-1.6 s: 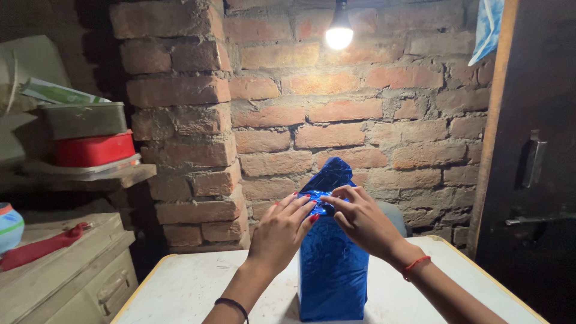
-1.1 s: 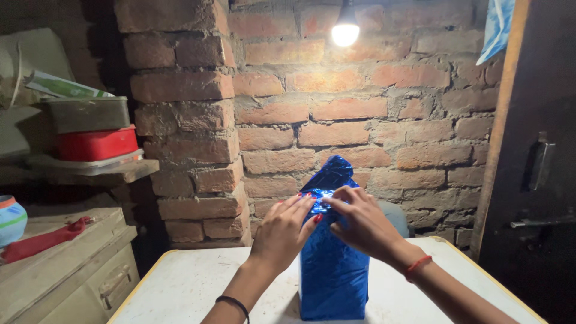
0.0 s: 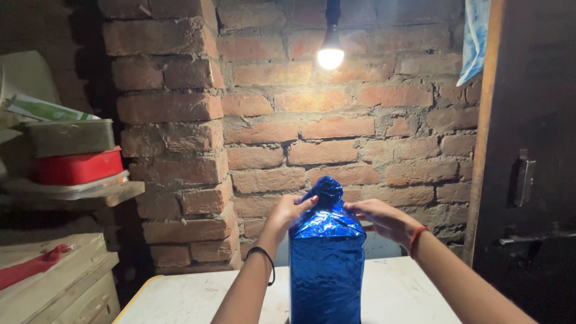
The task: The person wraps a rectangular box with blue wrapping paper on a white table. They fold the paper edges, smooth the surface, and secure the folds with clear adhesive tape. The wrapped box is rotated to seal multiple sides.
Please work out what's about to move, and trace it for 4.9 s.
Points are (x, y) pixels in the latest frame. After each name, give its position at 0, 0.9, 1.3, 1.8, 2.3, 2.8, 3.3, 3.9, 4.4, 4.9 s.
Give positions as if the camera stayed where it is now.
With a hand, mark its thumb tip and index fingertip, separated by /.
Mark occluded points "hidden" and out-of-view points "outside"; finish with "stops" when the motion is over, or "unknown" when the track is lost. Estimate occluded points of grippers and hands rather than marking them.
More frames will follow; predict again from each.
left hand: (318, 198)/(313, 211) (321, 210)/(317, 201) (317, 212)/(316, 195) (327, 191)/(320, 184) (328, 186)/(326, 177) (332, 187)/(330, 183) (329, 184)/(326, 182) (337, 195)/(335, 187) (335, 191)/(328, 186) (339, 185)/(327, 174)
right hand: (346, 206)/(340, 214) (339, 181)/(329, 182) (340, 207)/(339, 187) (346, 203)/(350, 181) (340, 201)/(340, 190) (340, 200)/(339, 186) (340, 202)/(339, 191) (341, 202)/(343, 185) (340, 206)/(339, 199) (338, 205)/(338, 202)

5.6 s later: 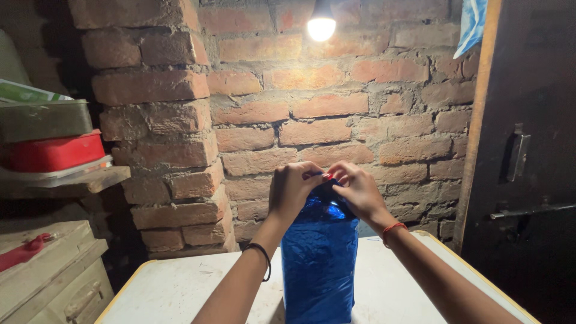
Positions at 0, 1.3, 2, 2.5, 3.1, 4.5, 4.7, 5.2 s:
box wrapped in shiny blue paper: (320, 258) (323, 257) (327, 265) (317, 266) (316, 267) (325, 266) (328, 264) (333, 265)
left hand: (326, 175)/(323, 171) (329, 213)/(328, 208) (345, 247)/(331, 225) (297, 211)/(294, 194) (292, 215)/(301, 205) (332, 247)/(333, 222) (332, 249)/(336, 228) (330, 251)/(346, 227)
right hand: (332, 185)/(330, 176) (350, 205)/(347, 181) (339, 215)/(322, 206) (328, 228)/(320, 214) (329, 225)/(324, 221) (363, 229)/(353, 212) (355, 243)/(344, 220) (362, 215)/(347, 197)

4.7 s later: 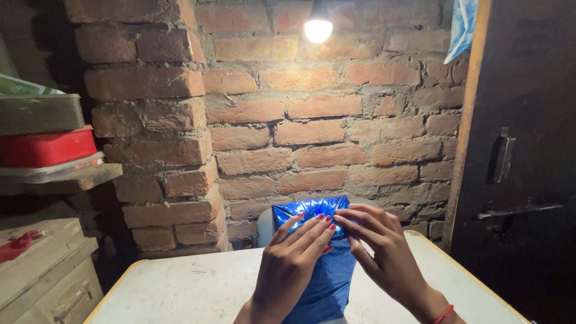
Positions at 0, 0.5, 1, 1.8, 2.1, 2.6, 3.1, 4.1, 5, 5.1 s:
box wrapped in shiny blue paper: (322, 263) (327, 263) (323, 261) (319, 265) (316, 266) (316, 264) (312, 265) (313, 264) (314, 271) (315, 270)
roll of clear adhesive tape: hidden hidden hidden hidden hidden hidden outside hidden (342, 223) (335, 230)
left hand: (326, 247)/(331, 226) (325, 249)/(341, 226) (324, 247)/(330, 223) (322, 247)/(306, 200) (310, 246)/(307, 217) (308, 235)/(313, 215) (306, 231)/(312, 214) (326, 236)/(312, 212) stops
right hand: (349, 242)/(338, 219) (356, 214)/(341, 196) (333, 247)/(328, 214) (326, 242)/(322, 223) (325, 237)/(322, 220) (325, 236)/(321, 221) (325, 236)/(320, 220) outside (363, 213)/(351, 204) (355, 219)/(342, 211)

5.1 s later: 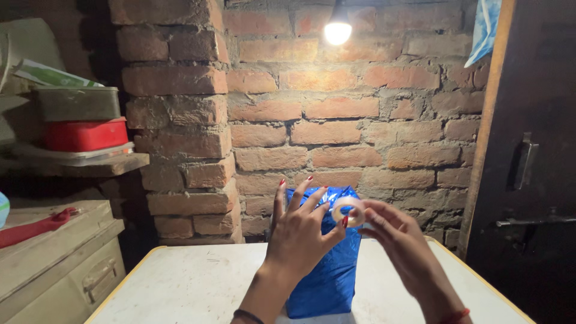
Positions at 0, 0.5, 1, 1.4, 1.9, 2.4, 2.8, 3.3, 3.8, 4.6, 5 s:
box wrapped in shiny blue paper: (328, 257) (329, 250) (328, 258) (328, 257) (329, 259) (323, 252) (323, 253) (325, 253) (325, 245) (323, 242) (328, 247)
roll of clear adhesive tape: (348, 212) (340, 209) (338, 227) (338, 232) (336, 234) (345, 261) (345, 259) (343, 235) (336, 233) (343, 230) (329, 220)
left hand: (341, 223)/(326, 207) (336, 220)/(324, 203) (334, 223)/(328, 205) (336, 228)/(329, 203) (337, 225)/(330, 202) (344, 258)/(326, 197) (335, 248)/(330, 201) (332, 237)/(333, 199) (366, 265)/(334, 239) (347, 253)/(338, 232) (347, 230)/(329, 228)
right hand: (367, 213)/(356, 206) (359, 219)/(347, 218) (361, 233)/(351, 218) (341, 230)/(333, 220) (347, 246)/(349, 231) (366, 244)/(364, 233) (348, 228)/(346, 221) (346, 206)/(348, 198) (343, 197)/(345, 195) (345, 197)/(348, 192) (343, 193)/(347, 187)

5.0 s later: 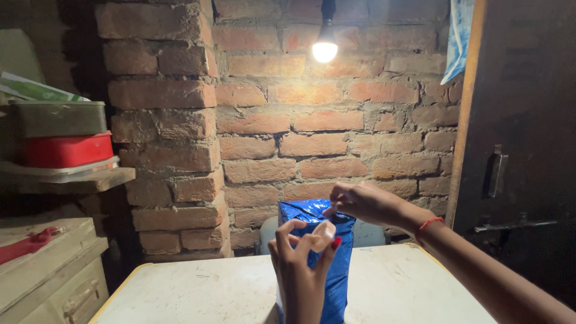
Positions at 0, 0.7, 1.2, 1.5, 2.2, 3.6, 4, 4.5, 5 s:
roll of clear adhesive tape: (322, 237) (313, 220) (317, 217) (315, 218) hidden (311, 222) (311, 222) (309, 223) (308, 228)
left hand: (338, 243)/(320, 242) (314, 202)/(306, 232) (323, 212)/(305, 237) (321, 210)/(306, 237) (327, 209)/(316, 225) (321, 213)/(309, 241) (318, 211)/(307, 241) (318, 220)/(306, 241) (318, 228)/(304, 230)
right hand: (332, 206)/(336, 200) (333, 199)/(338, 197) (333, 198)/(338, 196) (330, 198)/(333, 198) (329, 209)/(332, 202) (332, 215)/(325, 215) (339, 221)/(324, 219) (344, 219)/(319, 217) (348, 226)/(319, 221)

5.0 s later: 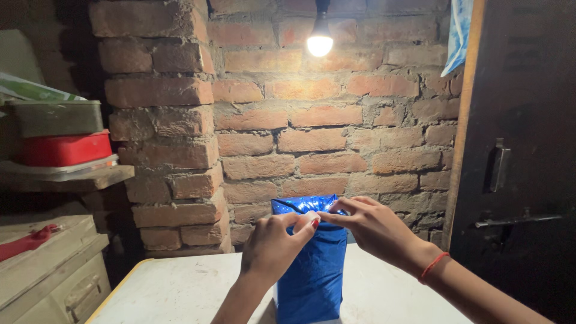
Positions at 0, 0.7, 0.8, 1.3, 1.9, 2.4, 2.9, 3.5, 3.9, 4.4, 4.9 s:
left hand: (315, 223)/(302, 225) (311, 237)/(303, 212) (311, 237)/(303, 213) (310, 241)/(304, 214) (310, 235)/(302, 228) (310, 234)/(302, 215) (311, 234)/(304, 216) (314, 237)/(306, 213) (313, 238)/(301, 228) outside outside
right hand: (346, 221)/(317, 216) (355, 228)/(315, 215) (355, 227)/(315, 214) (366, 271)/(353, 237) outside outside outside outside outside outside outside

